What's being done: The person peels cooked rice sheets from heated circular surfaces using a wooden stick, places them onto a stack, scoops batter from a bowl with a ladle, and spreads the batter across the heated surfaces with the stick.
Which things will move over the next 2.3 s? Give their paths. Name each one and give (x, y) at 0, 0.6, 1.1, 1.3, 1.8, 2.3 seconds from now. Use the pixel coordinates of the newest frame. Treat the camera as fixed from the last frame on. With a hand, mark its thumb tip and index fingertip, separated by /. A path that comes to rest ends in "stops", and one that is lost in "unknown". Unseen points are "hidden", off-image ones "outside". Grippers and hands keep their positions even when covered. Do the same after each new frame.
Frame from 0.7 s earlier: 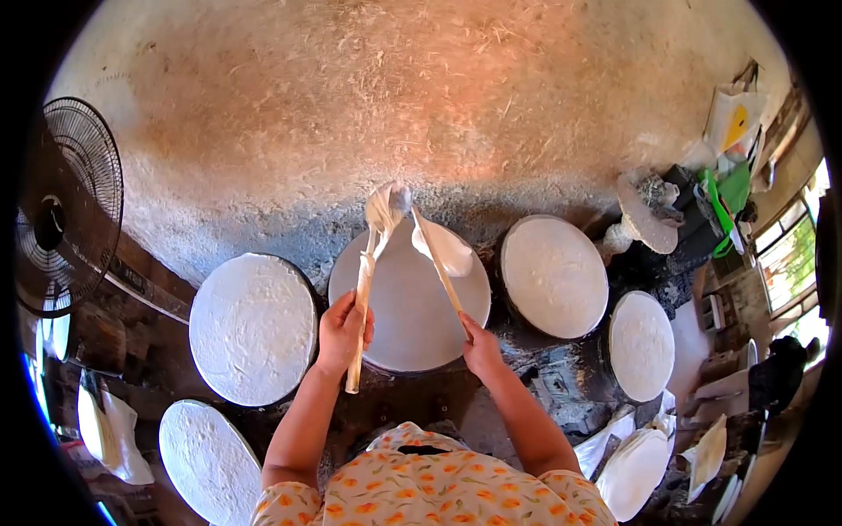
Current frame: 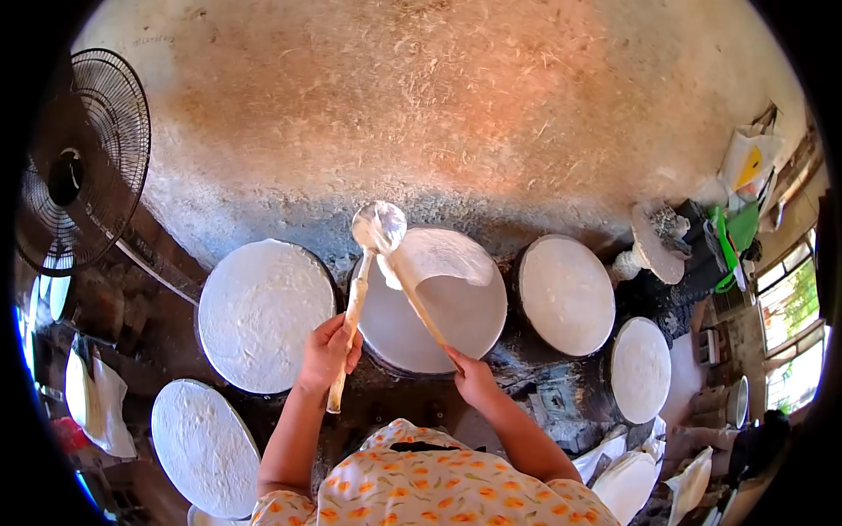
metal ladle with wooden handle: (359, 292) (342, 287) (339, 300) (350, 306) (351, 334) (370, 342)
flat wooden spreading stick: (418, 306) (410, 316) (435, 308) (426, 307) (435, 329) (445, 315)
left hand: (349, 323)/(359, 337) (330, 323)/(349, 315) (337, 339)/(351, 328) (347, 345)/(360, 333) (358, 369)/(367, 358) (380, 376)/(385, 362)
right hand: (461, 373)/(448, 346) (479, 370)/(464, 347) (499, 350)/(485, 332) (497, 347)/(481, 330) (519, 345)/(496, 336) (521, 336)/(501, 325)

